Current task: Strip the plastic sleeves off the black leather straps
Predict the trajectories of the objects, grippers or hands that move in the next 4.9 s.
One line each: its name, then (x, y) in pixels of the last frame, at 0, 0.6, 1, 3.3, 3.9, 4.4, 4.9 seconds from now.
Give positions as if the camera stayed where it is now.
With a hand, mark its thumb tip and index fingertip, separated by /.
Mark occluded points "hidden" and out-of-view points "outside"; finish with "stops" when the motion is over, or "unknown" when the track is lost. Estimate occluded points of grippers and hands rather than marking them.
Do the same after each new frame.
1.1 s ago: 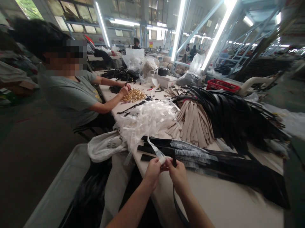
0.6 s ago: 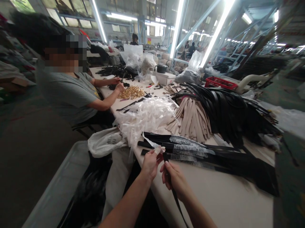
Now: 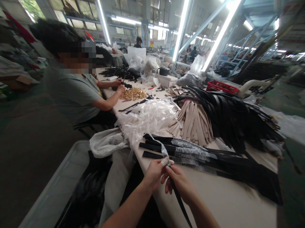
black leather strap: (178, 198) (189, 178) (200, 184) (184, 181) (186, 187) (180, 173) (187, 186)
clear plastic sleeve: (160, 144) (167, 136) (189, 146) (174, 144) (178, 153) (173, 152) (180, 158)
left hand: (167, 155)/(171, 160) (188, 158)/(191, 164) (202, 172)/(202, 178) (183, 169)/(189, 174) (188, 176)/(192, 180) (184, 173)/(186, 179) (187, 174)/(191, 181)
right hand: (166, 168)/(163, 175) (189, 184)/(182, 189) (203, 193)/(192, 193) unknown

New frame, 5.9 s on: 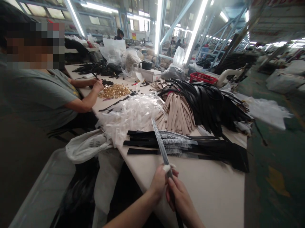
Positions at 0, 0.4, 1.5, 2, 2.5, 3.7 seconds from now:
black leather strap: (171, 180) (167, 176) (158, 155) (162, 175) (161, 181) (180, 143)
clear plastic sleeve: (163, 154) (164, 151) (156, 148) (160, 157) (161, 165) (163, 153)
left hand: (166, 160)/(171, 162) (164, 146)/(167, 151) (152, 139)/(158, 140) (161, 148)/(165, 148) (163, 149)/(166, 153) (142, 172)/(148, 168)
right hand: (169, 181)/(165, 185) (164, 162)/(161, 172) (159, 161)/(155, 168) (160, 156)/(158, 160) (167, 143)/(166, 147) (209, 133)/(217, 126)

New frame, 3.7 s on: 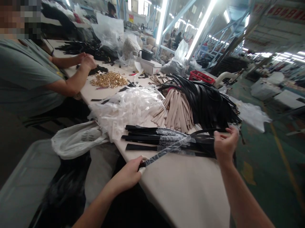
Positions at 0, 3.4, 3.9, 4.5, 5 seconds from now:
black leather strap: hidden (183, 154) (172, 165) (169, 173) (170, 169)
clear plastic sleeve: hidden (147, 111) (154, 122) (154, 130) (156, 130)
left hand: (145, 169)/(150, 165) (148, 112)/(146, 113) (157, 136)/(156, 131) (158, 145)/(159, 144) (159, 145)/(161, 150)
right hand: (212, 133)/(219, 127) (176, 143)/(173, 146) (160, 140)/(161, 142) (157, 152)/(161, 147) (163, 148)/(160, 153)

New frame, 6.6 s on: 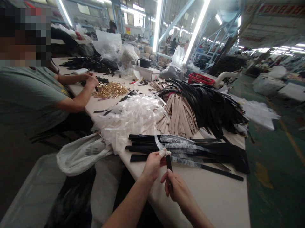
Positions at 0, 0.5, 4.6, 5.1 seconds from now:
black leather strap: (171, 185) (171, 185) (167, 177) (165, 172)
clear plastic sleeve: (156, 137) (156, 138) (162, 160) (162, 161)
left hand: (166, 149)/(169, 153) (165, 148)/(169, 153) (168, 167)/(173, 169) (164, 166)/(168, 167)

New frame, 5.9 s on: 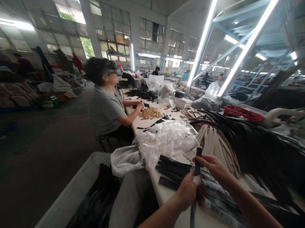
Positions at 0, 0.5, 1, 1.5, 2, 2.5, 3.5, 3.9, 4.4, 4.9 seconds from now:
black leather strap: (195, 193) (228, 186) (211, 174) (216, 186) (216, 186) hidden hidden hidden hidden hidden
clear plastic sleeve: (195, 196) (206, 196) (208, 173) (214, 183) (214, 183) hidden hidden hidden hidden hidden
black leather strap: hidden hidden hidden hidden hidden (243, 223) outside outside outside outside
clear plastic sleeve: hidden hidden hidden hidden hidden hidden (193, 173) (193, 179) (185, 175) (187, 175)
left hand: (201, 174)/(206, 177) (220, 192)/(221, 199) (213, 185)/(213, 174) (216, 192)/(217, 176) (214, 193)/(216, 180) (158, 153)/(157, 150) (208, 195)/(204, 191) (213, 208)/(213, 209) (206, 196)/(205, 196) (208, 196)/(209, 195)
right hand: (196, 157)/(193, 161) outside/(303, 158) (297, 180)/(301, 184) (255, 162)/(258, 162) unknown

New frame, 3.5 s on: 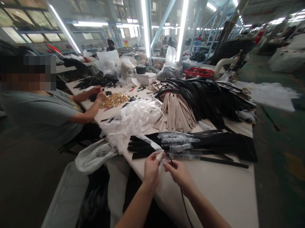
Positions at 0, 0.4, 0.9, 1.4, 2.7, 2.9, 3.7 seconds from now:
black leather strap: (186, 185) (188, 195) (192, 200) (188, 204) (259, 182) (234, 212) (189, 206)
clear plastic sleeve: (152, 143) (153, 147) (147, 147) stops
left hand: (163, 154)/(163, 152) (169, 160)/(171, 161) (164, 155)/(165, 155) (164, 154)/(167, 153) (163, 153)/(166, 153) (166, 153)/(168, 154) (163, 153)/(166, 154)

